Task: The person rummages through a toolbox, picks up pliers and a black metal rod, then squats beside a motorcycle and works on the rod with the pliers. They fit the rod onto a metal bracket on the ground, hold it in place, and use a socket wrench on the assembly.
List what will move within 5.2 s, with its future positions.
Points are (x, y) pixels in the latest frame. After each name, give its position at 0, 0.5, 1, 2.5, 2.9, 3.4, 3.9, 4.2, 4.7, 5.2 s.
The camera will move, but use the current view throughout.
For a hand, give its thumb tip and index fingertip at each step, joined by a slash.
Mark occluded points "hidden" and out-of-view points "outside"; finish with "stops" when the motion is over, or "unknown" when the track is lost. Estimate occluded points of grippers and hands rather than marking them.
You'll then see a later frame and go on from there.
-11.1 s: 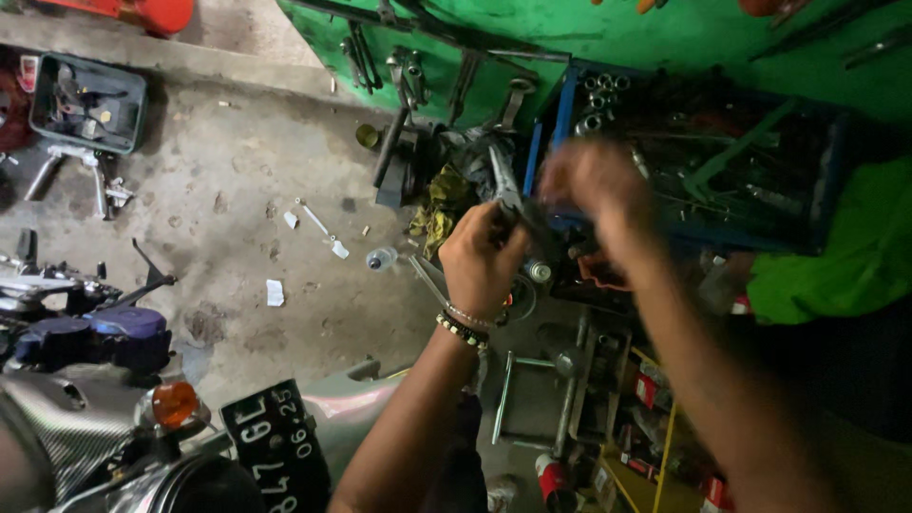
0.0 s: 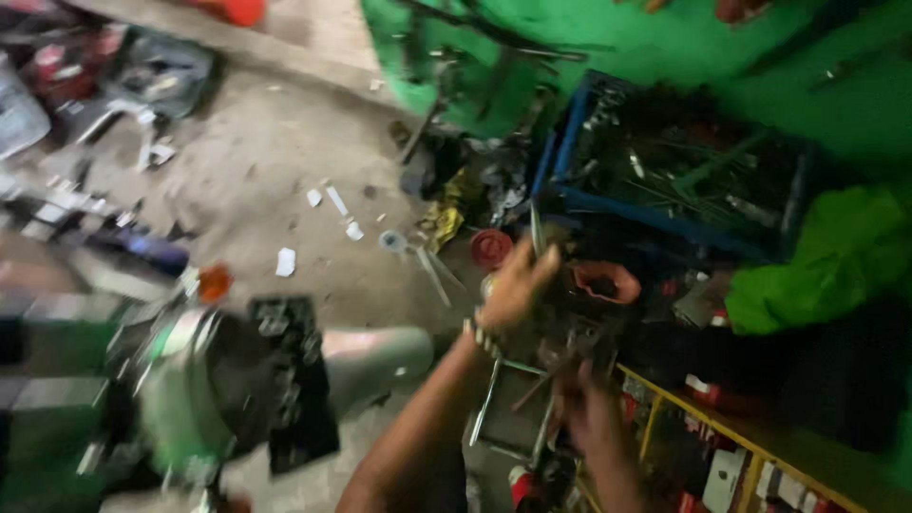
green-handled needle-nose pliers: (537, 239) (423, 506) outside outside outside outside outside outside outside outside
red-handled combination pliers: (559, 370) outside (471, 499) outside outside outside outside outside outside outside
left hand: (559, 253)/(556, 228) outside outside outside outside outside outside outside outside outside
right hand: (588, 361)/(570, 370) outside/(509, 510) (445, 503)/(452, 485) outside outside outside outside outside outside outside

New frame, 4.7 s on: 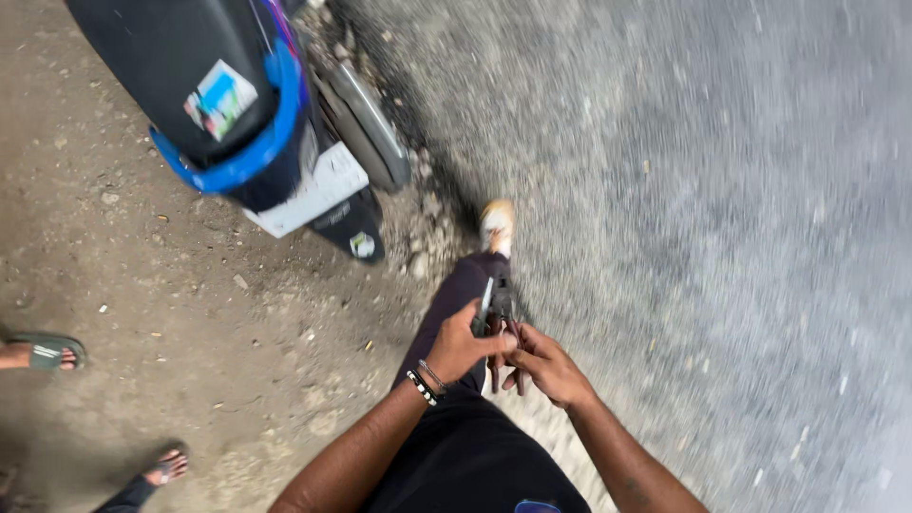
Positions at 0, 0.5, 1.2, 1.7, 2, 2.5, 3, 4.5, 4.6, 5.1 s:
green-handled needle-nose pliers: (483, 309) outside outside outside outside outside hidden outside outside outside
red-handled combination pliers: (504, 331) outside outside outside outside outside outside outside outside outside
left hand: (506, 335)/(495, 317) outside/(531, 2) outside outside outside outside outside outside outside outside
right hand: (509, 348)/(499, 340) outside/(555, 3) outside outside outside outside outside outside outside outside

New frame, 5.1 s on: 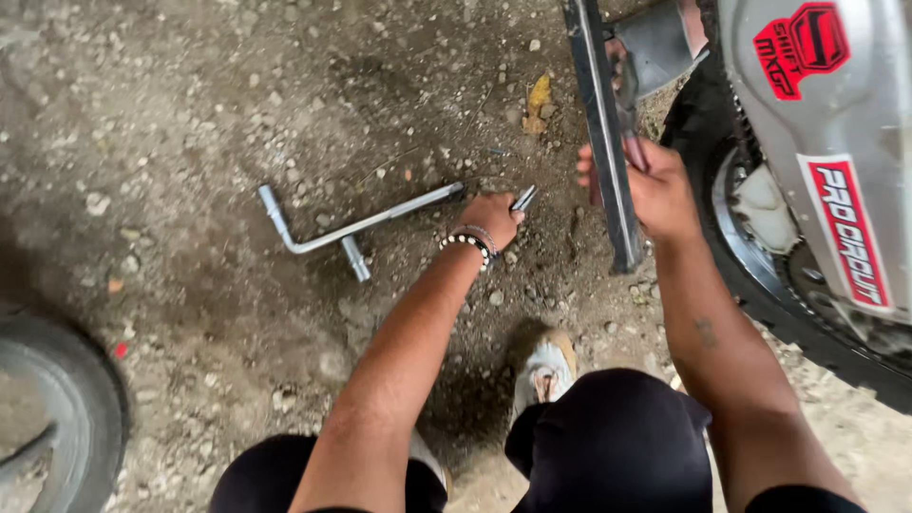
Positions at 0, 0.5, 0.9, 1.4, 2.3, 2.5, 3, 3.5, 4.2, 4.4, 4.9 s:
red-handled combination pliers: (627, 121) (595, 105) (582, 114) (565, 76) (552, 91) (555, 96) (551, 74) (533, 70) (569, 143) (560, 134) (563, 129)
black metal rod (kickstand): (601, 131) (593, 85) (519, 89) (517, 97) (523, 102) (524, 106) (540, 112) (524, 101) (521, 88) (481, 39) (467, 39)
left hand: (517, 213)/(509, 206) (597, 137)/(607, 151) (526, 169)/(527, 165) (523, 166)/(522, 166) (535, 162)/(531, 160) (538, 159)/(530, 158) (529, 115)/(540, 124) (537, 159)/(519, 159) (526, 142)/(526, 138) (479, 101)/(475, 85) (464, 73)/(462, 75)
right hand: (610, 163)/(595, 145) (588, 156)/(574, 144) (582, 157)/(568, 136) (561, 119)/(556, 112) (534, 154)/(542, 117) (535, 164)/(543, 124) (519, 134)/(514, 114) (512, 131)/(509, 119) (560, 169)/(545, 151) (557, 159)/(540, 137) (560, 149)/(542, 121)

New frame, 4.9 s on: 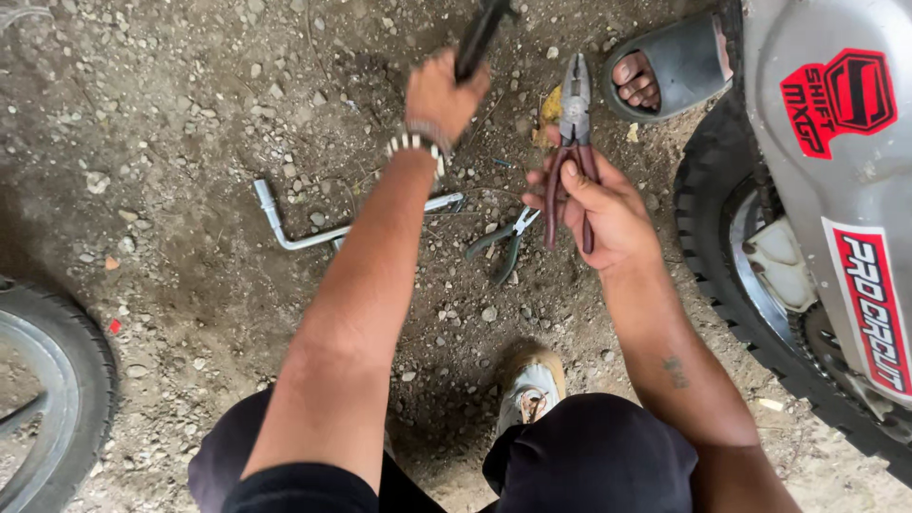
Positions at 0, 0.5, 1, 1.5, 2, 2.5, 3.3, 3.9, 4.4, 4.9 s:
red-handled combination pliers: (573, 145) (558, 112) (553, 115) (552, 123) (540, 121) (545, 73) (547, 69) (563, 96) (568, 105) (597, 114)
black metal rod (kickstand): (480, 40) (513, 95) (511, 88) (509, 88) (507, 91) (505, 83) (509, 81) (520, 94) (530, 93) (559, 91)
left hand: (479, 73)/(476, 75) (531, 152)/(522, 168) (537, 148)/(526, 140) (543, 180)/(530, 182) (530, 172)/(523, 168) (528, 146)/(512, 127) (523, 150)/(521, 126) (532, 166)/(521, 167) (545, 171)/(536, 172) (572, 165)/(558, 170)
right hand: (567, 167)/(552, 134) (548, 138)/(546, 120) (535, 142)/(529, 126) (551, 143)/(550, 151) (545, 154)/(538, 151) (533, 121)/(528, 109) (518, 119)/(531, 109) (534, 165)/(535, 142) (543, 171)/(543, 144) (566, 197)/(565, 162)

